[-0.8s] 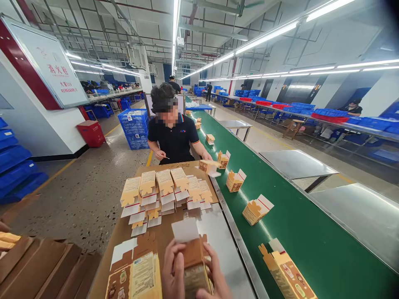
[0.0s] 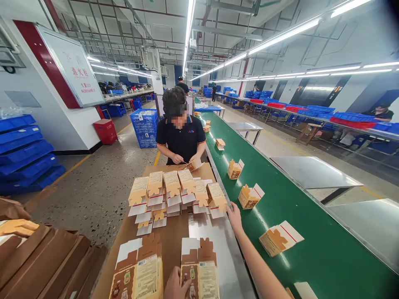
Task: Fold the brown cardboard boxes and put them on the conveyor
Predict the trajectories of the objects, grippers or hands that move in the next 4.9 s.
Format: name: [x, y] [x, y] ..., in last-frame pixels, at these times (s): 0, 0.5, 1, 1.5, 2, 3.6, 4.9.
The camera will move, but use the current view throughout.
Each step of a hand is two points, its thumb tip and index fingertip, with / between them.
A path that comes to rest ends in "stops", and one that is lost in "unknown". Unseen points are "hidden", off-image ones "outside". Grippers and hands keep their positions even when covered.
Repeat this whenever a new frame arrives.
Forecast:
brown and yellow cardboard box: [199, 272] [203, 275] [208, 287] [206, 283] [217, 251] [217, 200] [217, 200]
brown and yellow cardboard box: hidden hidden hidden hidden [197, 285] [203, 281] [207, 267]
left hand: [186, 279]/[184, 276] [208, 295]/[192, 259] outside/[203, 281] [197, 286]/[204, 298] [188, 263]/[186, 260] outside/[199, 278] [198, 257]/[204, 266]
right hand: [227, 205]/[228, 202] [216, 280]/[204, 266] outside/[206, 270] [216, 285]/[204, 298] [223, 261]/[221, 250] unknown

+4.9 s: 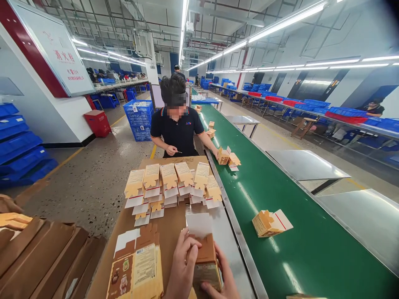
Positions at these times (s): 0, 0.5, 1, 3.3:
brown and yellow cardboard box: [203, 253] [221, 230] [214, 194] [211, 187]
left hand: [195, 245]/[201, 253] [186, 246]/[187, 239] [188, 267]/[181, 254] [196, 284]/[184, 251]
right hand: [208, 281]/[211, 241] [223, 228]/[230, 215] [219, 173]/[218, 172] [207, 278]/[203, 247]

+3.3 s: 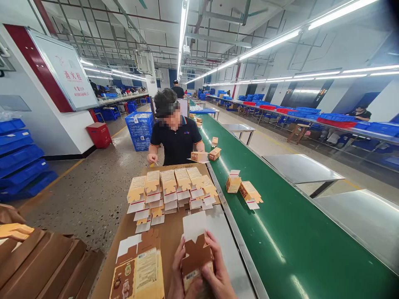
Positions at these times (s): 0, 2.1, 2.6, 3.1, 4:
brown and yellow cardboard box: [197, 256] [210, 182] stops
left hand: [196, 274]/[185, 249] [187, 264]/[180, 252] unknown
right hand: [206, 267]/[202, 242] [223, 199]/[225, 198] [212, 256]/[206, 235] [210, 275]/[198, 253] [210, 254]/[207, 251]

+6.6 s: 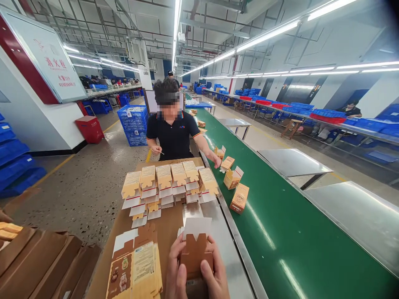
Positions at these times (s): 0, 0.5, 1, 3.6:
brown and yellow cardboard box: [196, 253] [193, 252] [190, 248] [206, 176]
left hand: [181, 261]/[186, 245] [190, 257]/[193, 262] [179, 248]/[175, 239] [193, 264]/[193, 239]
right hand: [206, 260]/[200, 252] [200, 248]/[193, 257] [195, 292]/[197, 239] unknown

